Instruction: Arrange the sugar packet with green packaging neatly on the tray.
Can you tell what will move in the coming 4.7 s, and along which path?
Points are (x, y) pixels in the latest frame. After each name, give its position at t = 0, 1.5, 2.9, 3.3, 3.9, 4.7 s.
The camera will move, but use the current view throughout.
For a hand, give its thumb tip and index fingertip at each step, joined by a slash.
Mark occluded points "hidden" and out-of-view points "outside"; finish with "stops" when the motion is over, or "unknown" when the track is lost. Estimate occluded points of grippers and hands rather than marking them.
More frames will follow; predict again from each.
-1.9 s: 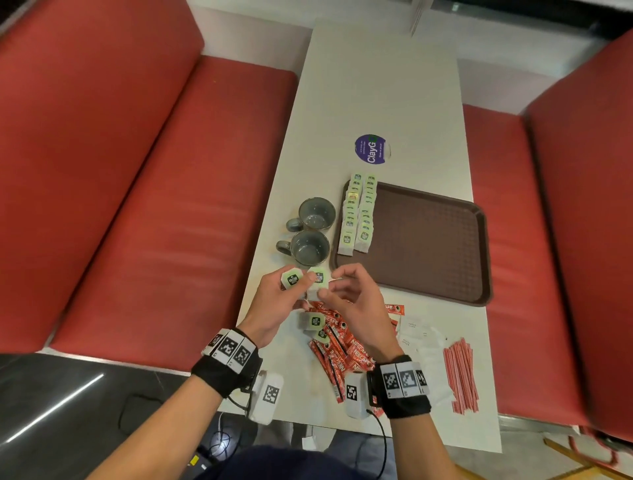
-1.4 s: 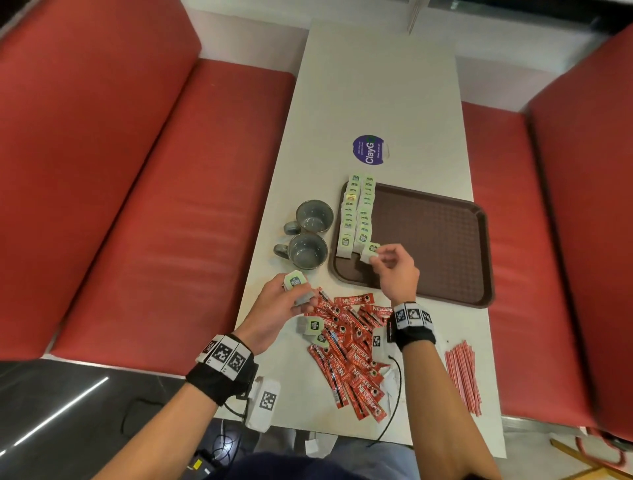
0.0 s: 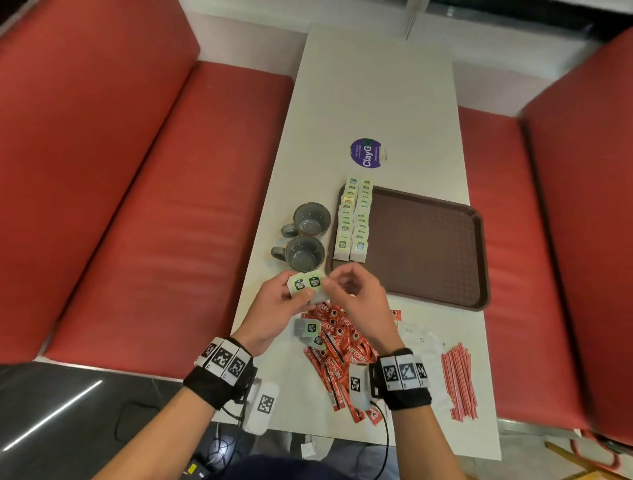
green sugar packet: (315, 284) (342, 256) stops
green sugar packet: (309, 328) (309, 328) (309, 328) (309, 328) (309, 328) (332, 309)
left hand: (310, 292)/(310, 280) (308, 294)/(303, 284) (282, 295)/(272, 276) (284, 296)/(270, 277) (263, 311)/(261, 299) (301, 333)/(303, 336)
right hand: (326, 280)/(332, 278) (344, 264)/(344, 253) (369, 262)/(370, 263) (366, 260)/(367, 263) (307, 323)/(310, 309) (338, 306)/(335, 302)

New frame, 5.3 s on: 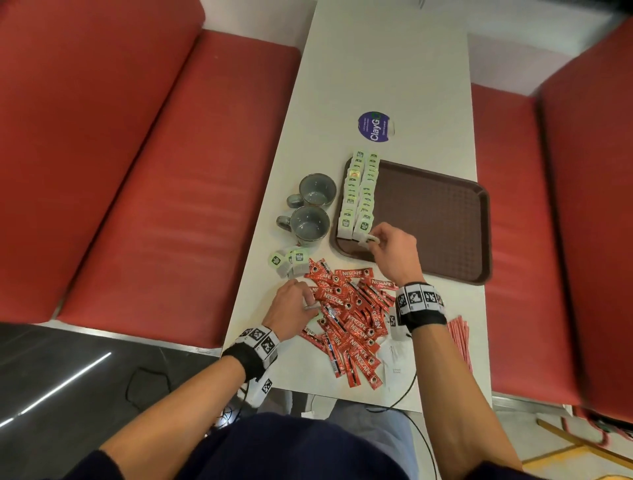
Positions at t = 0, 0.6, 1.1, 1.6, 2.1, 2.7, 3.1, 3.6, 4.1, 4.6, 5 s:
green sugar packet: (368, 240) (356, 235) (346, 232) stops
green sugar packet: (311, 296) (308, 290) (308, 283) (310, 278) (310, 275) (308, 275) (311, 275) (310, 276) (309, 274) (310, 270) (320, 266)
left hand: (317, 309)/(310, 305) (305, 292)/(295, 288) (301, 282)/(290, 277) (306, 278)/(294, 272) (306, 275)/(294, 268) (303, 274)/(292, 267) (307, 274)/(296, 268) (306, 276)/(294, 269) (305, 273)/(293, 268) (305, 268)/(295, 263) (311, 261)/(306, 255)
right hand: (371, 241)/(370, 240) (359, 232)/(357, 220) (344, 238)/(344, 227) (363, 235)/(371, 231) (349, 235)/(351, 223) (350, 225)/(354, 212) (362, 231)/(373, 229) (370, 224)/(376, 218) (379, 217)/(375, 208) (370, 220)/(379, 213) (363, 228)/(372, 222)

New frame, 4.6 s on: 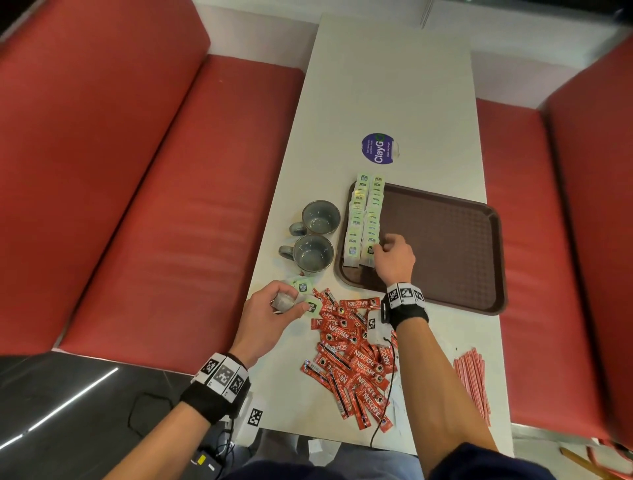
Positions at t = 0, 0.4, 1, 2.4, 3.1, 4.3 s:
green sugar packet: (313, 307) (323, 304) (353, 269) (370, 265) hidden hidden
left hand: (307, 304)/(297, 299) (314, 298)/(308, 291) (327, 285)/(323, 278) (324, 307)/(317, 298) (295, 302)/(296, 296) (288, 309)/(280, 295)
right hand: (376, 247)/(385, 240) (368, 256)/(377, 250) (356, 274)/(360, 277) (314, 290)/(324, 296) (367, 262)/(365, 257) (296, 303)/(309, 288)

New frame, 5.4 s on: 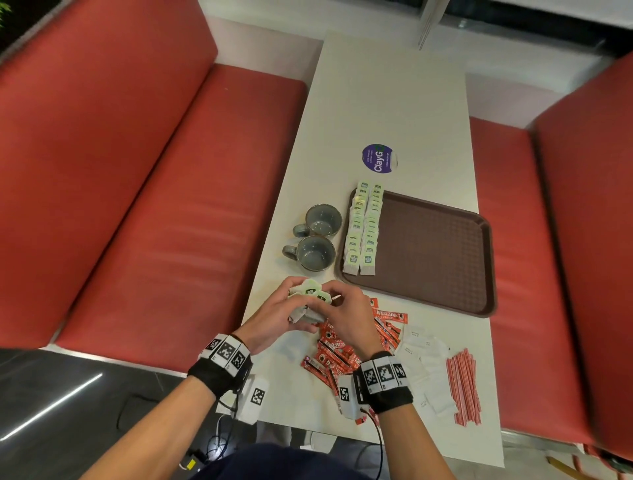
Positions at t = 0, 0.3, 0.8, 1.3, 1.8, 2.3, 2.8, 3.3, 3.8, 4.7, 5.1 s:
green sugar packet: (320, 298) (313, 289) (374, 266) (369, 269) (367, 265) (366, 264) hidden hidden hidden (369, 259) hidden
green sugar packet: (300, 293) (294, 299) (292, 295) (286, 294) (282, 295) (279, 293) (277, 293) (276, 297) (279, 294) (292, 295) (293, 286)
green sugar packet: hidden hidden hidden hidden hidden hidden hidden hidden hidden (318, 291) (370, 270)
left hand: (312, 298)/(313, 285) (321, 298)/(316, 289) (313, 285)/(312, 286) (308, 285)/(305, 286) (304, 285)/(302, 287) (300, 282)/(299, 285) (300, 283)/(298, 286) (298, 286)/(296, 288) (300, 285)/(298, 287) (314, 287)/(311, 281) (307, 285)/(308, 283)
right hand: (310, 298)/(315, 294) (325, 291)/(329, 296) (382, 268)/(386, 264) (370, 270)/(381, 270) (364, 270)/(373, 267) (368, 256)/(371, 254) (361, 269)/(365, 252) (357, 272)/(356, 259) (358, 267)/(357, 254) (326, 293)/(330, 293) (375, 274)/(384, 271)

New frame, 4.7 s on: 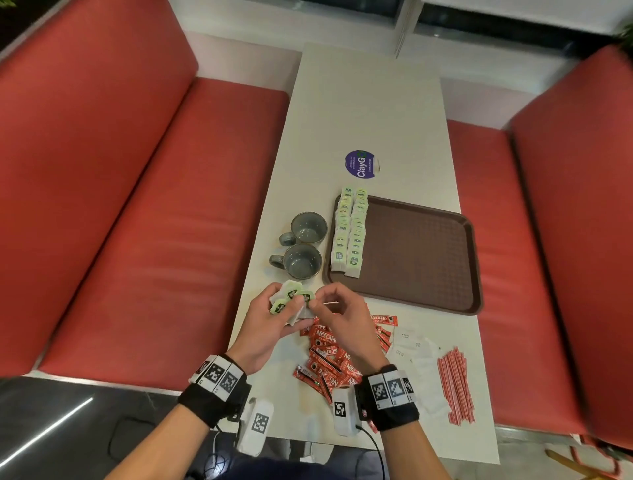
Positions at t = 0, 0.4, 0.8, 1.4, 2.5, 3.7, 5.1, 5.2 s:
green sugar packet: (279, 305) (280, 295) (275, 298) (265, 303) (283, 306) (275, 309) (280, 305) (282, 305)
green sugar packet: (305, 299) (356, 275) (353, 262) hidden (354, 264) hidden hidden hidden
green sugar packet: hidden (294, 289) (289, 288) (281, 289) (312, 289) (343, 270) stops
left hand: (301, 296)/(298, 290) (294, 294)/(295, 292) (289, 294)/(292, 292) (282, 296)/(284, 295) (294, 305)/(296, 301) (286, 306)/(289, 304) (291, 302)/(295, 300) (290, 305)/(296, 300)
right hand: (313, 301)/(317, 301) (362, 279)/(370, 275) (345, 266)/(351, 263) (340, 273)/(338, 263) (316, 287)/(328, 295) (339, 277)/(340, 273) (360, 269)/(364, 266) (360, 268)/(362, 265)

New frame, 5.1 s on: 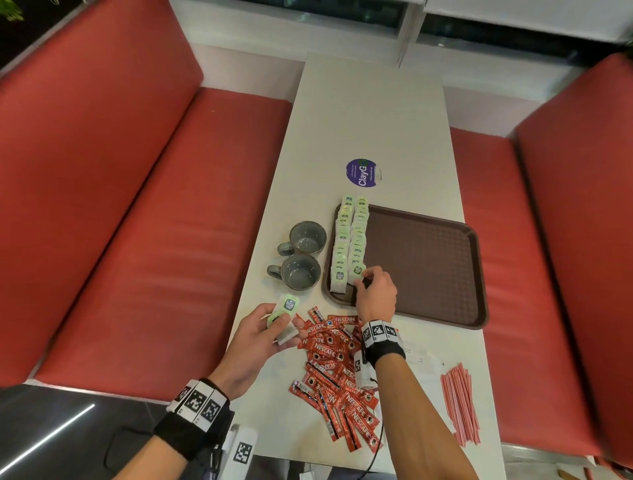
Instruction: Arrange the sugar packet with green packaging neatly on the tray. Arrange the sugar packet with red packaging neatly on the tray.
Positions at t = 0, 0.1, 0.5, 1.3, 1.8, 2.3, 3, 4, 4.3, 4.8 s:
green sugar packet: (275, 318) (277, 317) (290, 314) (305, 322) (308, 322) (317, 310) (356, 283) stops
green sugar packet: (289, 306) (290, 305) (303, 301) (357, 280) (355, 280) (357, 280) hidden hidden hidden hidden
left hand: (286, 315)/(291, 313) (285, 318)/(292, 312) (295, 318)/(301, 308) (306, 321)/(307, 321) (309, 321)/(302, 315) (318, 311)/(311, 304) (337, 316)/(342, 298) (330, 317)/(334, 299) (299, 353)/(306, 352) (310, 402)/(321, 364)
right hand: (360, 280)/(364, 277) (360, 279)/(362, 276) (337, 277)/(335, 282) (357, 282)/(365, 278) (359, 280)/(369, 279) (324, 320)/(336, 316) (360, 289)/(367, 287) (360, 283)/(366, 281) (366, 332)/(375, 328) (333, 428)/(356, 383)

